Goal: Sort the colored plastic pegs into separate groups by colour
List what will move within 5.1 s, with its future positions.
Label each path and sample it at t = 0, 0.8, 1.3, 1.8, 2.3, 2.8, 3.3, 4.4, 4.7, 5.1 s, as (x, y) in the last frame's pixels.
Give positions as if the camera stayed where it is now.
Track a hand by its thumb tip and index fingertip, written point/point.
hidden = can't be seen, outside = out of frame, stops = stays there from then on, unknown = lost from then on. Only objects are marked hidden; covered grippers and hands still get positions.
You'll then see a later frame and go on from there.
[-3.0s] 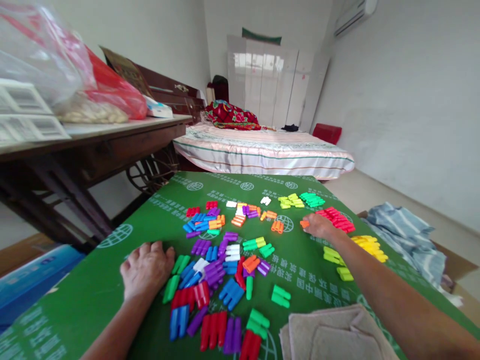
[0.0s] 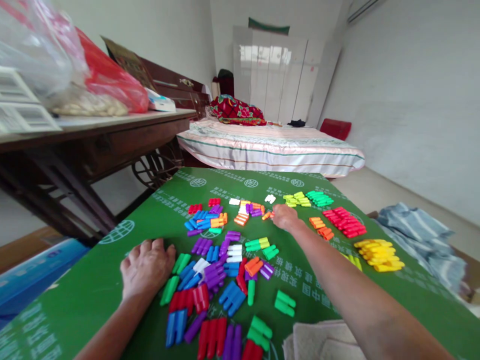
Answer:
orange peg piece: (259, 207) (259, 207) (259, 207) (259, 207) (259, 207) (254, 209) (272, 200) (301, 221) stops

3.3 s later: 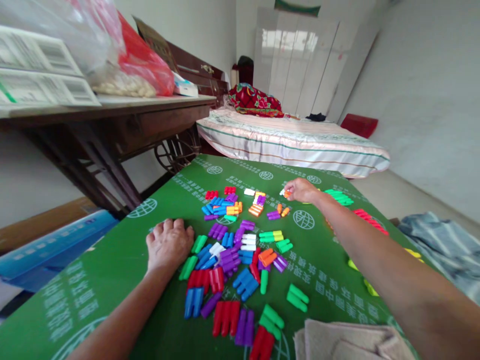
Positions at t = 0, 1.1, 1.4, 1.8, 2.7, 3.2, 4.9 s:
orange peg piece: (287, 193) (316, 218) stops
small orange peg piece: (285, 211) (285, 211) (285, 211) (285, 211) (303, 227) (322, 226) (325, 225)
right hand: (289, 201)/(284, 194) (321, 214)/(312, 213) (322, 219)/(314, 217) (323, 219)/(314, 214) (311, 227)/(304, 230) (331, 226)/(318, 222) unknown

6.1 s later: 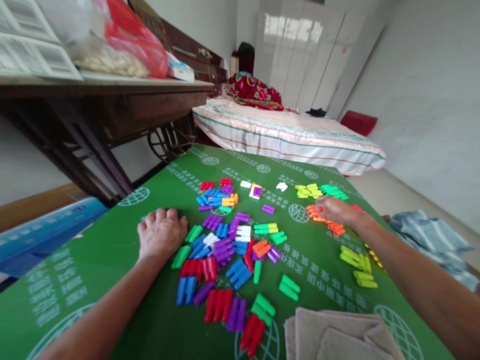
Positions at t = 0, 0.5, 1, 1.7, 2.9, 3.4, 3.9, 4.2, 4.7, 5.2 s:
yellow-orange peg piece: (255, 187) (255, 187) (252, 191) (261, 196) stops
orange peg piece: (227, 202) (227, 202) (227, 202) (226, 205) (216, 213) (231, 212) (245, 212) (254, 212) (258, 219) (273, 210)
yellow-orange peg pair: (235, 198) (235, 198) (235, 198) hidden hidden hidden (248, 216) (250, 212) stops
right hand: (323, 215)/(320, 216) (303, 208)/(303, 210) (251, 190)/(246, 189) (225, 209)/(230, 206) (220, 212)/(224, 215) (225, 216)/(225, 218) (244, 207)/(243, 213) (261, 216)/(252, 217) (262, 226)/(257, 222) (280, 216)/(279, 215)

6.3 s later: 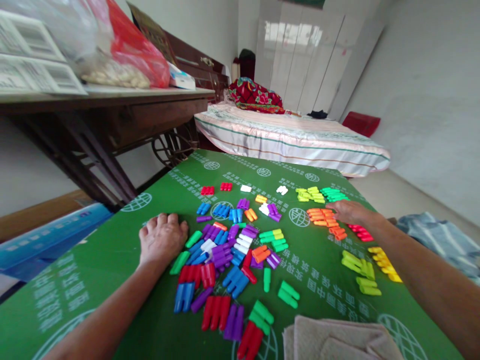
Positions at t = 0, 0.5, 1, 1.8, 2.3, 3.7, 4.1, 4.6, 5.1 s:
yellow-orange peg piece: (261, 199) (261, 199) (261, 199) (261, 199) (261, 199) (258, 199) (316, 210) (328, 214) (328, 214)
yellow-orange peg pair: (251, 214) (251, 214) (248, 213) (337, 219) (333, 222) (333, 222) hidden hidden hidden
right hand: (337, 216)/(326, 209) (295, 218)/(288, 215) (244, 218)/(251, 214) (340, 224)/(334, 219) (340, 224)/(333, 218) (262, 203)/(255, 198) (320, 215)/(309, 205) (318, 227)/(323, 232) (327, 236)/(322, 231)

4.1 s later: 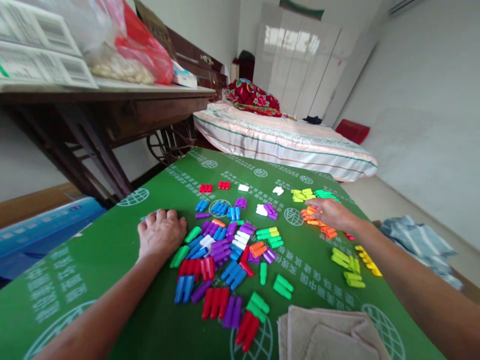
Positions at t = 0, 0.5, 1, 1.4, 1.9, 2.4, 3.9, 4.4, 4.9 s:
yellow-orange peg piece: (310, 210) (321, 214) stops
orange peg pair: (257, 249) (257, 249) (257, 249) (257, 249) (257, 249) (257, 249) (293, 253) (296, 251) (315, 227)
right hand: (314, 215)/(303, 205) (311, 226)/(316, 231) (320, 234)/(314, 231) (320, 232)/(316, 228) (316, 227)/(314, 224) (238, 229)/(237, 228) (293, 250)/(293, 257) (305, 258)/(296, 253) (319, 233)/(315, 228)

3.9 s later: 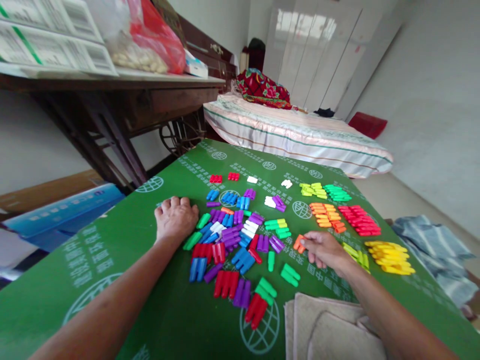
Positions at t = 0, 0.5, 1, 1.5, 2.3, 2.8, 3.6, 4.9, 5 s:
orange peg pair: (299, 243) (303, 242) (322, 220) stops
single orange peg: (227, 211) (227, 211) (227, 211) (227, 211) (227, 211) (227, 211) (223, 211) (335, 217) (335, 217)
right hand: (300, 240)/(299, 247) (311, 249)/(302, 244) (327, 226)/(322, 221) (330, 221)/(321, 216) (324, 222)/(318, 217) (274, 231)/(271, 230) (228, 213)/(225, 214) (338, 212)/(330, 207) (337, 211)/(330, 208)

